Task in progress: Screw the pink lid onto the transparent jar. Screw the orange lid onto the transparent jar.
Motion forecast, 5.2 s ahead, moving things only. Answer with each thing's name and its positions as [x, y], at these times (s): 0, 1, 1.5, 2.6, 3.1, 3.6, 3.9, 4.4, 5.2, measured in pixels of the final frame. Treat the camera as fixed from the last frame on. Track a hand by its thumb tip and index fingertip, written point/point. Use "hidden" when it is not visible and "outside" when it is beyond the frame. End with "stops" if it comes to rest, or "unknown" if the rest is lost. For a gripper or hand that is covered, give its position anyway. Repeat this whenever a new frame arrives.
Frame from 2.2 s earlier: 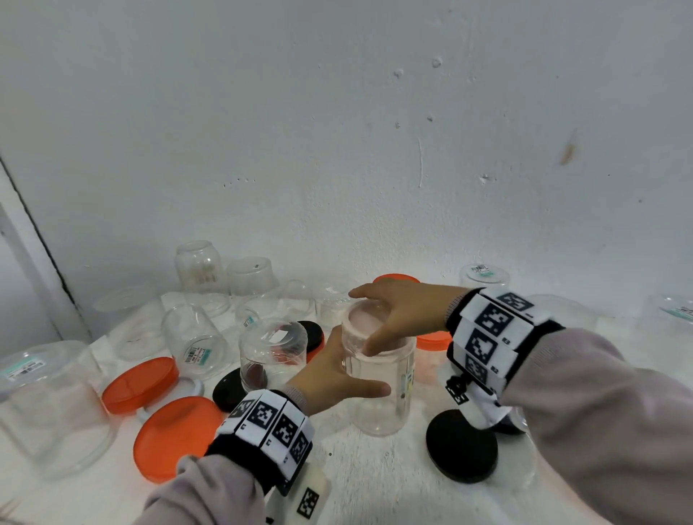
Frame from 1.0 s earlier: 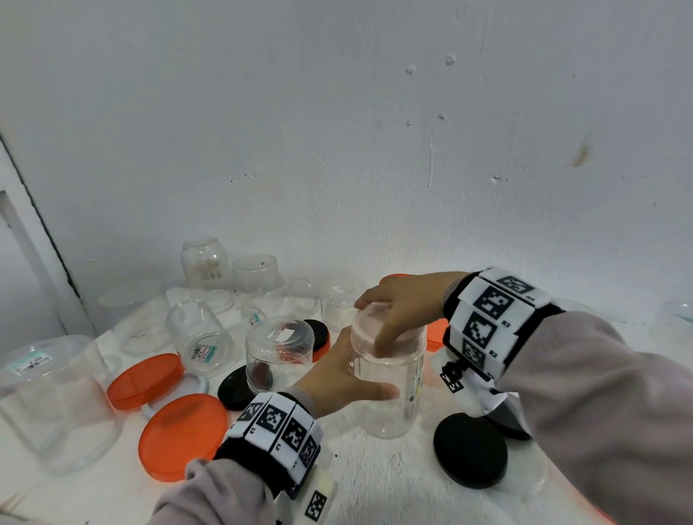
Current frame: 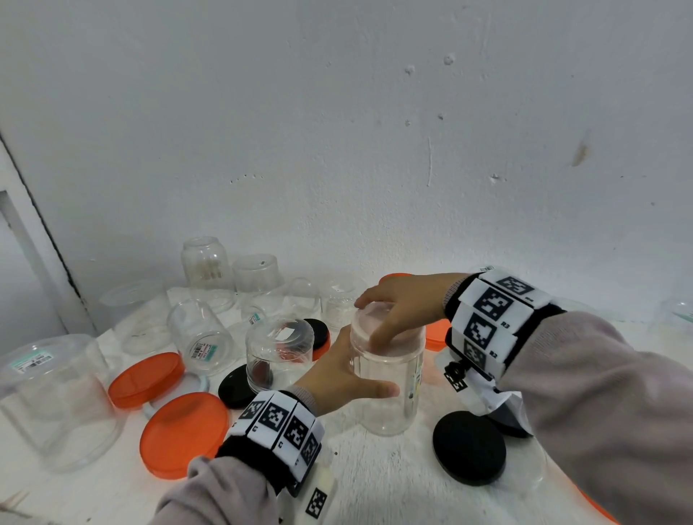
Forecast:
pink lid: [387, 327] [387, 327] [382, 325] [296, 203] [291, 188] [324, 215] [343, 235] [346, 252] [325, 250]
clear jar with yellow label: [389, 388] [388, 387] [386, 389] [321, 258] [300, 234] [325, 257] [339, 278] [339, 290] [326, 287]
short wide clear jar: [342, 304] [342, 304] [342, 304] [342, 304] [342, 304] [359, 322] [369, 337] [369, 348] [367, 351]
left hand: [400, 389]/[376, 317] [399, 388]/[373, 320] [401, 387]/[373, 319] [310, 246]/[303, 208] [305, 220]/[283, 192] [328, 249]/[313, 217] [341, 269]/[331, 238] [337, 285]/[331, 254] [324, 259]/[312, 237]
right hand: [362, 347]/[353, 303] [360, 350]/[358, 299] [353, 342]/[365, 296] [373, 244]/[371, 263] [321, 304]/[351, 270] [331, 309]/[363, 277] [339, 332]/[367, 293] [341, 353]/[367, 312] [346, 367]/[375, 302]

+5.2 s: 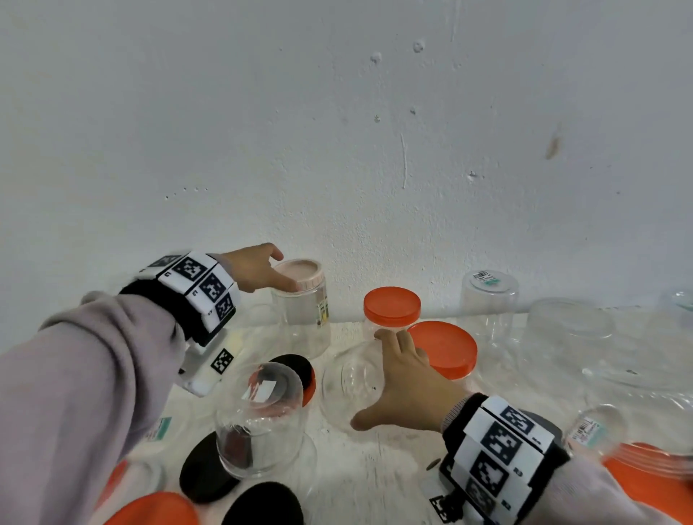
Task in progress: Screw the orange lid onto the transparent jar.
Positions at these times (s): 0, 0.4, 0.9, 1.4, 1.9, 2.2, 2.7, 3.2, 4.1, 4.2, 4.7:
orange lid: [154, 512] [154, 512] [154, 512] outside [244, 471] [365, 435] [388, 448] [375, 454] [383, 448] stops
short wide clear jar: [363, 389] [371, 408] [370, 426] [366, 459] [377, 482] [386, 493] [398, 499] [391, 509] [399, 506] [402, 508] [404, 510]
left hand: [300, 286]/[280, 259] [301, 309]/[292, 290] [206, 455]/[183, 440] outside/[132, 498] [302, 524]/[224, 435] [428, 513]/[347, 392] [449, 524]/[370, 398] outside/[348, 428] outside/[366, 442] outside/[366, 442] outside/[369, 447]
right hand: [350, 424]/[369, 332] [372, 453]/[391, 356] [382, 461]/[407, 397] outside/[393, 429] outside/[398, 432] outside/[399, 446] outside/[407, 439] outside/[374, 407] outside/[364, 415] outside/[353, 418] outside/[368, 419]

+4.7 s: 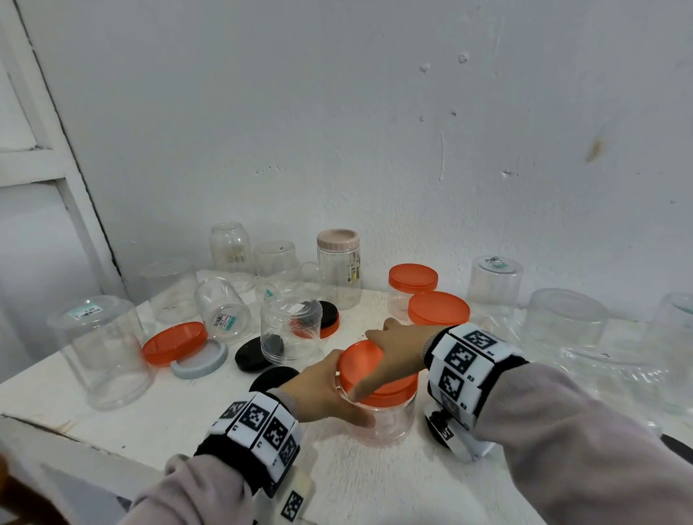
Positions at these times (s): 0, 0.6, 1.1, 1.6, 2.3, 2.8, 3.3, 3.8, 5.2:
right hand: [351, 399]/[362, 338] [363, 404]/[344, 340] [356, 396]/[349, 336] [357, 401]/[357, 335] [356, 398]/[360, 335] [362, 400]/[356, 341] [362, 402]/[352, 340] [360, 403]/[356, 339] [362, 406]/[361, 338]

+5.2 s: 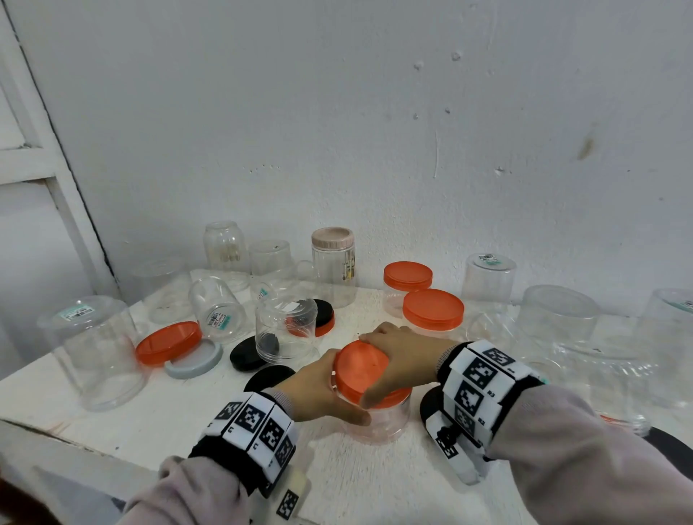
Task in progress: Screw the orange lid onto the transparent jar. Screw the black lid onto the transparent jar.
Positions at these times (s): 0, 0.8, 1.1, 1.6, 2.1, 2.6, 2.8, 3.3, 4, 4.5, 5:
orange lid: [372, 373] [374, 362] [371, 329] [371, 303] stops
short wide clear jar: [374, 412] [375, 401] [370, 361] [370, 332] [367, 326] stops
black lid: [433, 407] [433, 407] [433, 407] [433, 407] [433, 407] [462, 413] [432, 381] [379, 289] [422, 333] [416, 337] [417, 335]
tall clear jar: hidden hidden [497, 354] [495, 347] [508, 343] [510, 355] [489, 356] [415, 385] [415, 398] stops
left hand: [370, 424]/[356, 355] [367, 414]/[360, 350] [376, 376]/[364, 330] [375, 337]/[346, 303] [415, 341]/[403, 296] [468, 449]/[448, 379] [442, 409]/[420, 374] [395, 291]/[382, 294] [443, 360]/[416, 297] [429, 387]/[394, 303] [436, 400]/[410, 328]
right hand: [357, 404]/[356, 336] [434, 350]/[453, 316] [474, 364]/[490, 330] [489, 367]/[504, 321] [485, 352]/[513, 327] [498, 330]/[525, 332] [485, 342]/[510, 333] [405, 414]/[424, 350] [399, 415]/[422, 328] [433, 419]/[432, 324] [400, 357]/[391, 298]

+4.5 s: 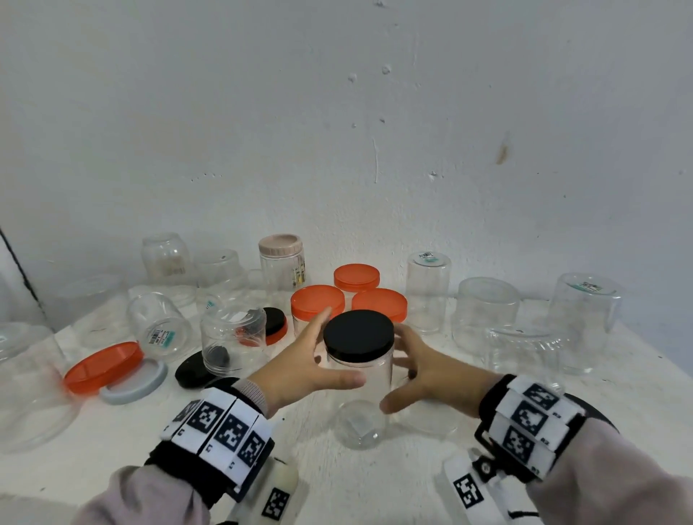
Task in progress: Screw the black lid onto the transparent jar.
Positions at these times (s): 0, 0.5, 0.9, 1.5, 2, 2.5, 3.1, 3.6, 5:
left hand: [369, 379]/[338, 304] [380, 392]/[355, 326] [378, 393]/[357, 326] [379, 391]/[360, 327] [379, 391]/[360, 327] [381, 391]/[359, 325] [381, 391]/[362, 325] [382, 391]/[358, 326] [381, 391]/[357, 331]
right hand: [376, 409]/[375, 320] [342, 354]/[334, 300] [360, 358]/[333, 316] [339, 355]/[344, 311] [330, 350]/[358, 318] [333, 352]/[354, 316] [328, 345]/[357, 316] [332, 348]/[349, 315] [366, 362]/[328, 317]

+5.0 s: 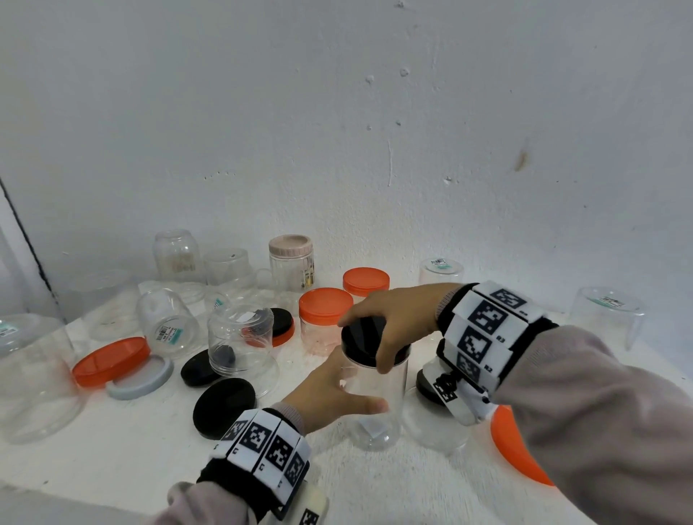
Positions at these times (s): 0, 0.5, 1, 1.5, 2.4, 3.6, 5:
black lid: [375, 340] [375, 340] [375, 341] [375, 341] [376, 341] [376, 343] [657, 208]
tall clear jar: [375, 399] [375, 399] [375, 400] [376, 400] [376, 401] [375, 402] [581, 232]
left hand: [388, 401]/[365, 337] [388, 402]/[362, 336] [388, 401]/[368, 335] [389, 402]/[367, 337] [389, 402]/[365, 338] [389, 405]/[366, 337] [434, 388]/[427, 340]
right hand: [374, 371]/[336, 322] [369, 371]/[339, 321] [347, 367]/[350, 319] [346, 365]/[348, 319] [339, 361]/[358, 328] [357, 370]/[340, 319] [611, 237]/[662, 161]

